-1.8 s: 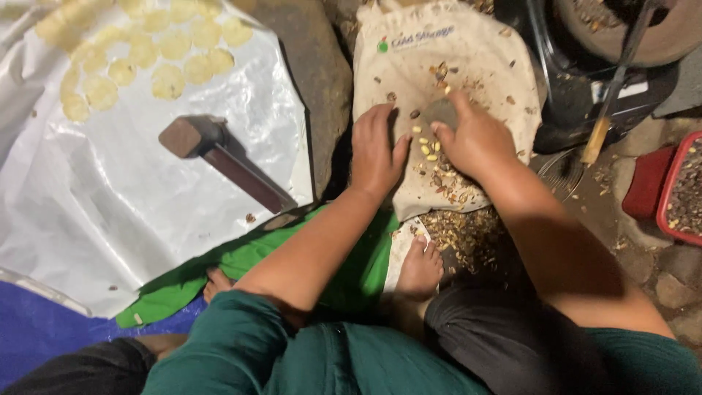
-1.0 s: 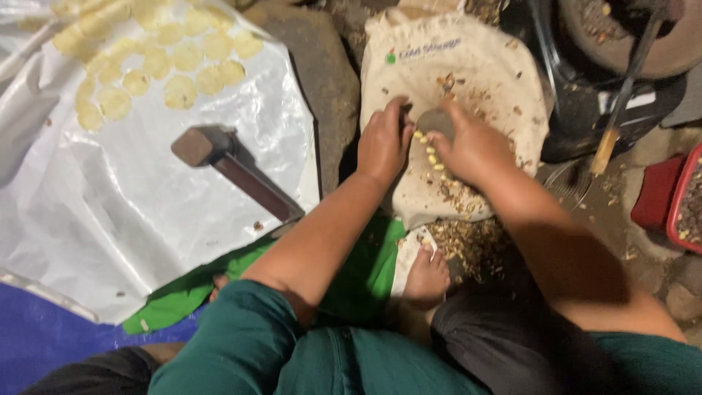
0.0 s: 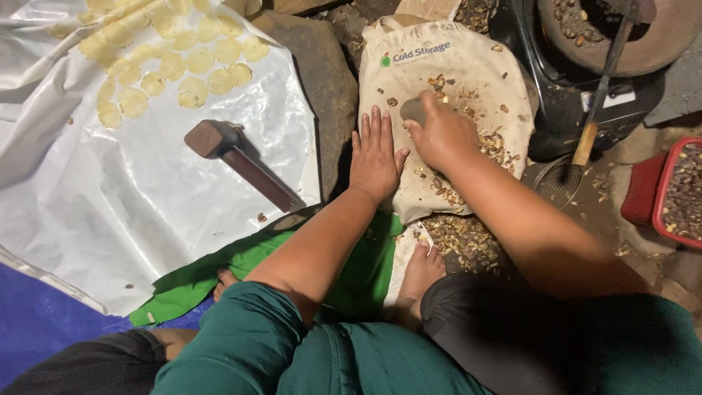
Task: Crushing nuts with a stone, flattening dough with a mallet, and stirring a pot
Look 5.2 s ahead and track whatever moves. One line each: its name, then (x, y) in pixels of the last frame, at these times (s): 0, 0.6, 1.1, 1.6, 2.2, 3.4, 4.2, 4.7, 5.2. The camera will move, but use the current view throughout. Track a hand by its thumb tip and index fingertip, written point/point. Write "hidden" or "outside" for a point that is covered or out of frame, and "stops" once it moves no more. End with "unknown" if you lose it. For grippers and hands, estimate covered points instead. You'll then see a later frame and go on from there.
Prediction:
round grey stone: (417, 112) (409, 117) (509, 119) stops
handful of pale yellow shelled nuts: (421, 144) (421, 144) (421, 144) (421, 144) (421, 144) (426, 135) (434, 135) (463, 164) (463, 164)
left hand: (406, 150)/(386, 114) (404, 150)/(384, 114) (408, 129)/(406, 124) (387, 139)/(390, 149) (387, 164)/(382, 164) (366, 127)/(379, 122) (344, 219)/(344, 214) (344, 190)/(345, 170) (342, 200)/(337, 184)
right hand: (410, 125)/(420, 101) (404, 130)/(409, 108) (491, 141)/(512, 96) (436, 164)/(442, 153) (445, 144)/(444, 140) (429, 146)/(428, 139) (430, 137)/(423, 132) (456, 152)/(452, 155) (457, 154)/(452, 157)

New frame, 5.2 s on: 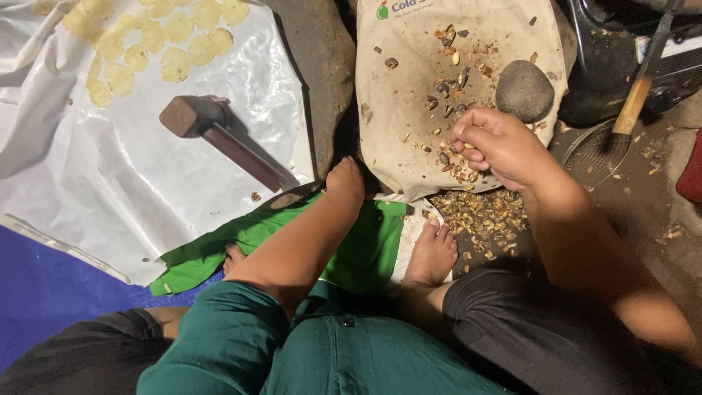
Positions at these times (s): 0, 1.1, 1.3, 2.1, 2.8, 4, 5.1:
handful of pale yellow shelled nuts: (465, 145) (475, 140) (485, 133) (469, 156) (519, 151) hidden (422, 155)
left hand: (352, 177)/(347, 160) (348, 177)/(341, 168) (371, 168)/(369, 166) (353, 165)/(351, 162) (358, 165)/(353, 167) (431, 117)/(447, 119) (426, 130)/(444, 139)
right hand: (460, 131)/(455, 135) (468, 146)/(457, 142) (473, 138)/(465, 132) (462, 141)/(445, 149) (523, 136)/(508, 137) (427, 163)/(419, 164) (562, 1)/outside

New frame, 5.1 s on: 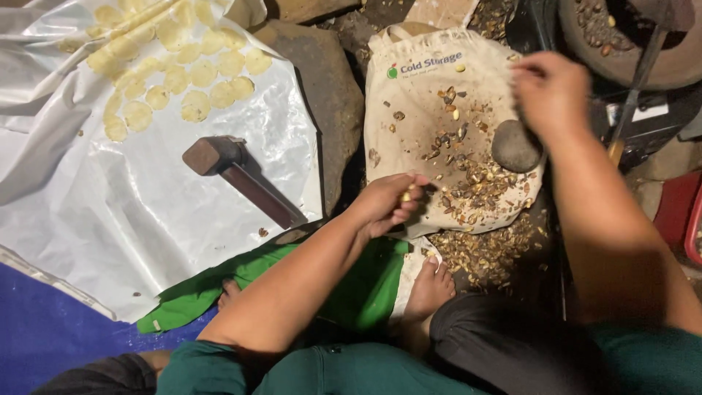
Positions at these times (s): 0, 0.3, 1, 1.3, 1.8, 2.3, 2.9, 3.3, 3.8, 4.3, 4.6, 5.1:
mallet with dark wooden handle: (238, 177) (238, 177) (238, 177) (227, 175) (183, 50) (263, 75) (194, 62) (274, 90) (258, 76) (147, 49) (275, 107) (230, 96)
handful of pale yellow shelled nuts: (407, 196) (374, 208) hidden hidden hidden hidden hidden hidden hidden hidden hidden hidden
left hand: (411, 175)/(427, 183) (379, 181)/(392, 198) (127, 141)/(144, 118) (140, 140)/(156, 137) (256, 120)/(254, 116) (222, 127)/(219, 126) (271, 115)/(234, 92) (232, 139)/(229, 140) (219, 143)/(217, 145) (245, 120)/(232, 118) (242, 133)/(232, 130) (243, 129)/(235, 127)
right hand: (519, 81)/(515, 67) (470, 75)/(470, 75) (262, 182)/(281, 160) (213, 190)/(244, 166) (172, 54)/(185, 41) (242, 78)/(279, 52) (188, 76)/(190, 66) (259, 85)/(279, 88) (238, 83)/(268, 58) (150, 51)/(131, 31) (258, 114)/(284, 101) (218, 102)/(235, 88)

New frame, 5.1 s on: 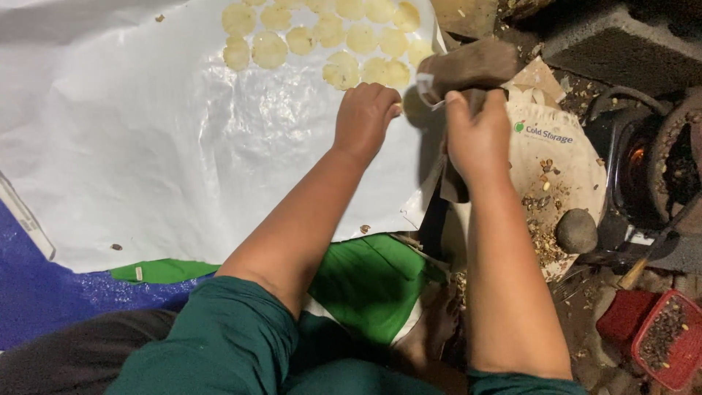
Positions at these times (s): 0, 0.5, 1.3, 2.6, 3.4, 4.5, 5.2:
mallet with dark wooden handle: (465, 99) (431, 126) (472, 97) (444, 95) (414, 124) (426, 101) (414, 116)
left hand: (400, 110)/(395, 103) (394, 122)/(371, 116) (382, 118)/(371, 117) (369, 131)/(370, 126) (361, 120)/(357, 107) (351, 118)/(358, 110) (357, 117)/(361, 112)
right hand: (455, 98)/(468, 91) (419, 127)/(459, 119) (453, 94)/(481, 91) (429, 92)/(465, 84) (400, 129)/(436, 119) (414, 100)/(450, 91) (549, 181)/(552, 184)

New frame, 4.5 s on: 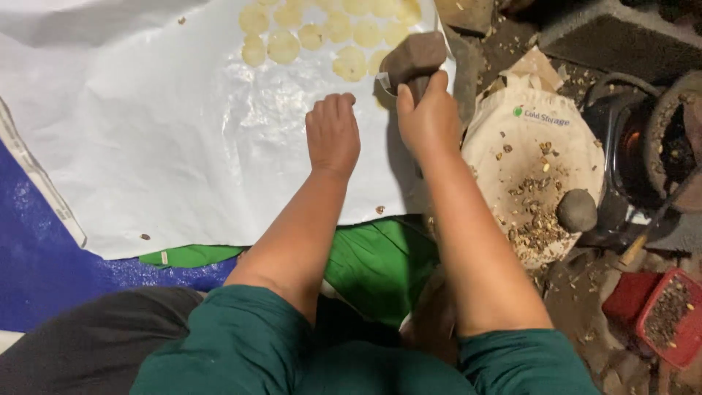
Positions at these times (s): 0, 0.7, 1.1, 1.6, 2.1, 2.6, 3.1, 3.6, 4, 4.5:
mallet with dark wooden handle: (417, 88) (406, 104) (406, 104) (417, 81) (412, 61) (378, 60) (415, 90) (406, 43) stops
slotted ladle with wooden handle: (660, 214) (660, 214) (660, 214) (660, 214) (660, 214) (660, 214) (686, 203) outside outside outside
single pale yellow nut kernel: (546, 168) (545, 166) (464, 96) hidden hidden hidden hidden hidden hidden hidden
left hand: (347, 108)/(352, 100) (352, 107)/(355, 101) (347, 57)/(370, 64) (307, 65)/(315, 60) (342, 46)/(341, 40) (309, 63)/(312, 51) (310, 55)/(317, 49) (324, 76)/(324, 44) (343, 89)/(347, 57) (330, 92)/(335, 61)
right hand: (406, 88)/(440, 79) (544, 167)/(547, 169) (463, 103)/(463, 96) (395, 83)/(426, 78) (393, 65)/(419, 71) (361, 66)/(386, 65) (415, 122)/(432, 122) (597, 210)/(638, 208) (676, 266)/(683, 255) (644, 235)/(641, 223)

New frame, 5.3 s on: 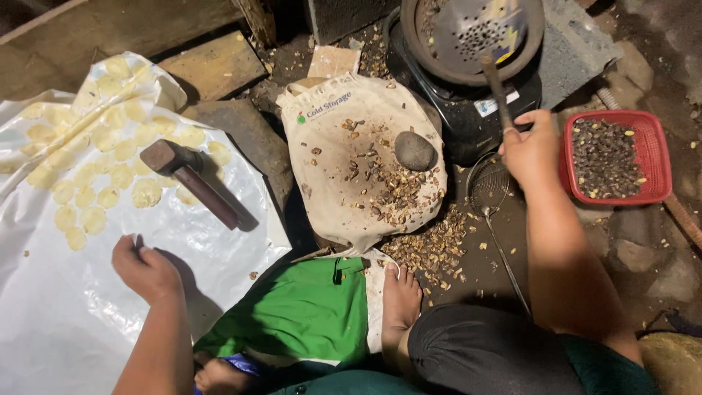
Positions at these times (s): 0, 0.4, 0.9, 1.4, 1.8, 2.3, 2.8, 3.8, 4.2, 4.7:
round grey stone: (416, 151) (416, 151) (416, 151) (416, 151) (416, 151) (416, 151) (416, 151) (402, 151) (399, 157) (382, 162)
slotted ladle with wooden handle: (494, 82) (502, 72) (487, 86) (481, 92) (477, 92) (479, 93) (470, 95) (472, 81) stops
left hand: (145, 255)/(133, 237) (320, 177)/(302, 150) (394, 177)/(378, 146) (366, 171)/(343, 144) (366, 174)/(345, 149) (365, 175)/(344, 149) (371, 177)/(340, 145) (370, 179)/(373, 166) (361, 173)/(355, 168) (349, 171)/(349, 164)
right hand: (513, 133)/(523, 121) (518, 125)/(527, 114) (505, 123)/(513, 117) (508, 129)/(509, 123) (506, 132)/(510, 125) (510, 133)/(514, 127) (505, 140)/(514, 130) (394, 167)/(392, 140) (395, 163)/(400, 139) (368, 167)/(377, 148)

